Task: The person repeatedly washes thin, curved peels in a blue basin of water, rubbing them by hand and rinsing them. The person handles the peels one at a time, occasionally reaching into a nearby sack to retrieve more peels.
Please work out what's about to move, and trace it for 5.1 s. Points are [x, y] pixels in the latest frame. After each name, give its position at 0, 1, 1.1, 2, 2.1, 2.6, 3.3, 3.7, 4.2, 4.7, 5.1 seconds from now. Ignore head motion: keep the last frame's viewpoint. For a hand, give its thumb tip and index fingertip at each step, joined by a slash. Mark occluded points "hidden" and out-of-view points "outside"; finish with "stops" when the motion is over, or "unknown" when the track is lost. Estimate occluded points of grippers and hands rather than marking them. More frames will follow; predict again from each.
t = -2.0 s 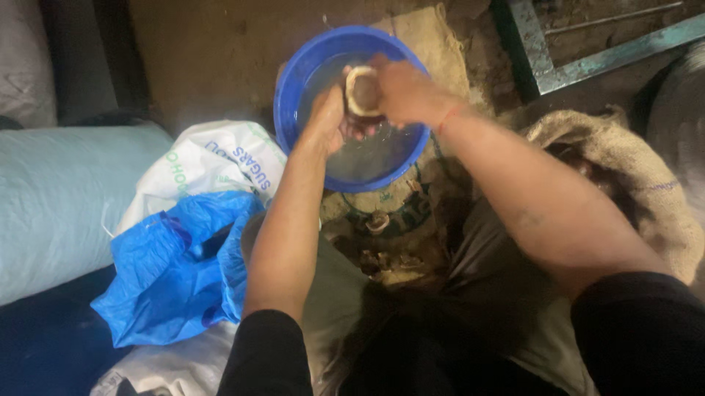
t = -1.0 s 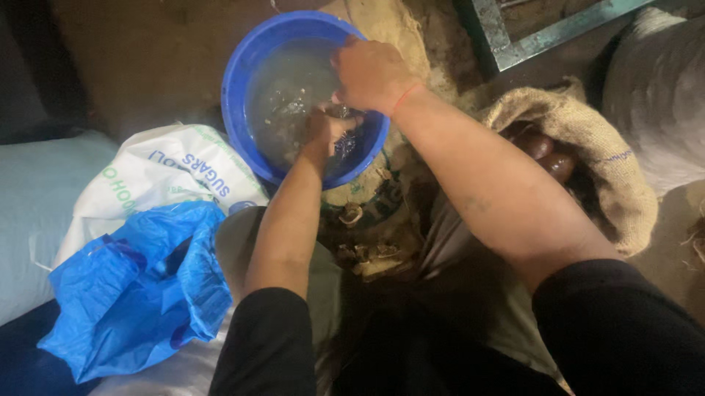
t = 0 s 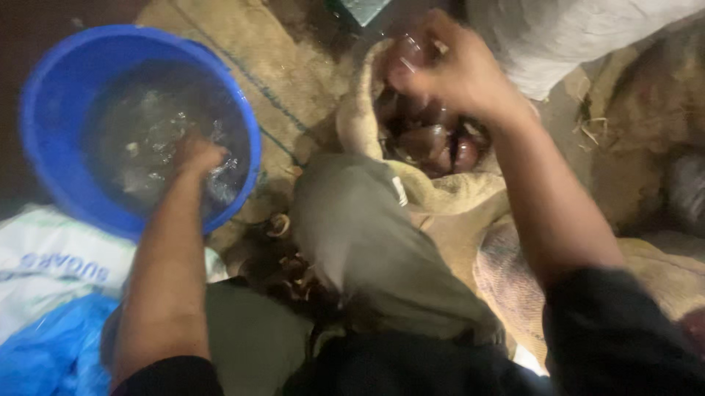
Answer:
curved dark red peel with pale inside: hidden [233, 108] [224, 110] [23, 121] [39, 115] [54, 104] [73, 95] [58, 95] [57, 89] [59, 91] [64, 99]
left hand: [219, 150]/[200, 136] [233, 111]/[225, 107] [188, 72]/[195, 79] outside/[13, 77] outside/[29, 74] [16, 82]/[47, 73] [29, 77]/[58, 66] [4, 85]/[37, 55] outside/[37, 61] outside/[23, 69] [23, 85]/[57, 66]
right hand: [392, 82]/[399, 51] [449, 100]/[459, 96] [380, 84]/[391, 69] [96, 168]/[39, 160] [97, 150]/[34, 146] [116, 137]/[42, 119] [121, 136]/[94, 118] [116, 147]/[51, 128] [126, 144]/[33, 106] [135, 147]/[69, 130] [116, 125]/[65, 138]

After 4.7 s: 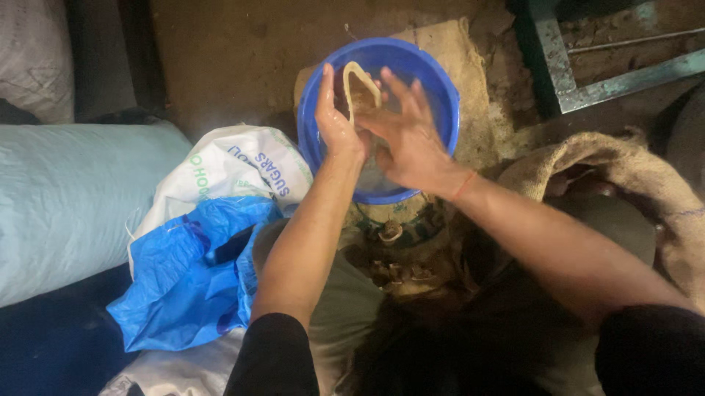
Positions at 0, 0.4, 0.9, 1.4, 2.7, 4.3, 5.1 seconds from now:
curved dark red peel with pale inside: [362, 93] [352, 98] [363, 108] [348, 105] [361, 105] [570, 130] hidden
left hand: [321, 72]/[345, 71] [325, 78]/[347, 75] [332, 74]/[361, 78] [297, 73]/[346, 72] [338, 82]/[376, 89] [372, 175]/[365, 170] [362, 189]/[349, 180]
right hand: [382, 148]/[356, 120] [386, 129]/[353, 123] [359, 136]/[360, 121] [383, 119]/[371, 112] [381, 159]/[356, 106] [553, 145]/[568, 113] [560, 192]/[571, 184]

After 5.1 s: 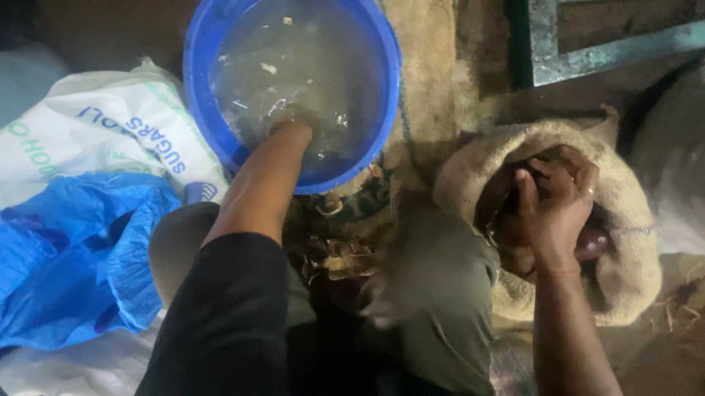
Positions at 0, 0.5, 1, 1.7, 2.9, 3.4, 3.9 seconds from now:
curved dark red peel with pale inside: hidden hidden [284, 56] [220, 37] [219, 26] [205, 35] [236, 40]
curved dark red peel with pale inside: hidden hidden hidden [226, 31] [237, 39] [186, 64] [296, 90]
left hand: [317, 132]/[304, 118] [316, 136]/[302, 117] [287, 52]/[279, 23] outside outside outside outside
right hand: [520, 174]/[534, 166] [527, 156]/[538, 153] [405, 60]/[417, 6] [242, 70]/outside [278, 59]/[233, 8] [251, 77]/[225, 45] [318, 93]/[318, 79]

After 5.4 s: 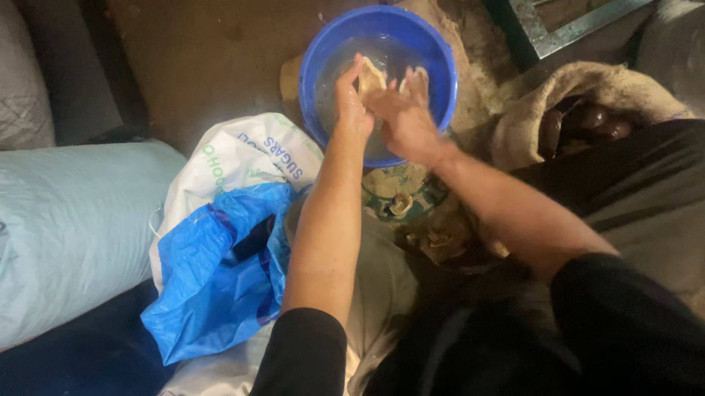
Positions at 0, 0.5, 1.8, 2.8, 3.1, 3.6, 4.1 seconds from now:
curved dark red peel with pale inside: [371, 80] [360, 93] [365, 84] [371, 124] [373, 103] [375, 105] [365, 87]
left hand: [358, 55]/[365, 59] [356, 74]/[364, 77] [347, 62]/[370, 72] [365, 103]/[366, 117] [363, 83]/[372, 95] [353, 83]/[364, 88] [349, 59]/[363, 70]
right hand: [387, 117]/[367, 96] [387, 121]/[365, 99] [375, 113]/[370, 89] [382, 128]/[392, 125] [379, 119]/[371, 107] [386, 126]/[371, 118] [375, 120]/[368, 107]

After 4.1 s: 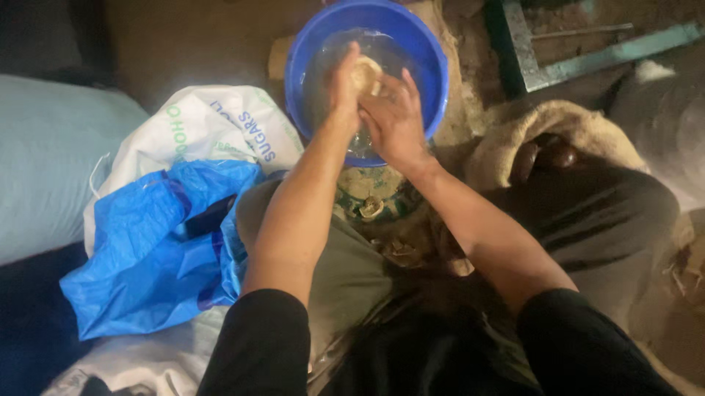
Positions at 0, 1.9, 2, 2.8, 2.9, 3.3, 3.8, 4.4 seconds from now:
curved dark red peel with pale inside: [365, 77] hidden [542, 100] hidden hidden hidden hidden hidden
small dark red peel with pale inside: hidden hidden hidden hidden hidden hidden [364, 61] [383, 68]
left hand: [354, 44]/[367, 59] [381, 99]/[386, 92] [385, 121]/[384, 114] [364, 164]/[360, 153] [365, 166]/[362, 154] [376, 136]/[376, 116] [363, 78]/[357, 38] [364, 80]/[364, 81]

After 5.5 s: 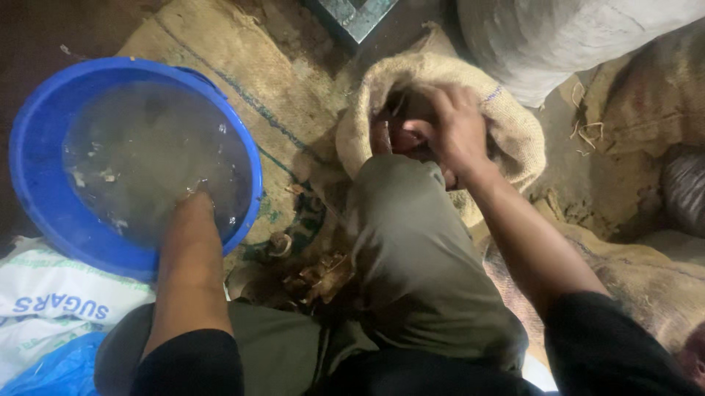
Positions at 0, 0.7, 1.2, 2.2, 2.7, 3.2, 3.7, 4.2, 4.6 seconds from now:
curved dark red peel with pale rim: hidden [186, 95] [78, 119] [50, 107] [53, 122] [93, 127] [107, 132] [114, 135] [120, 126]
left hand: [191, 97]/[177, 91] [148, 89]/[180, 77] [142, 128]/[90, 116] [48, 120]/outside [1, 121]/[13, 74] [14, 109]/[57, 80] [40, 106]/[104, 99] [36, 102]/[101, 92] [37, 95]/[109, 93]
right hand: [408, 129]/[423, 89] [230, 95]/[222, 37] [88, 119]/[81, 76] [107, 140]/[93, 132] [145, 168]/[78, 145] [171, 170]/[73, 139] [163, 150]/[85, 127] [175, 154]/[128, 153] [174, 141]/[112, 137]

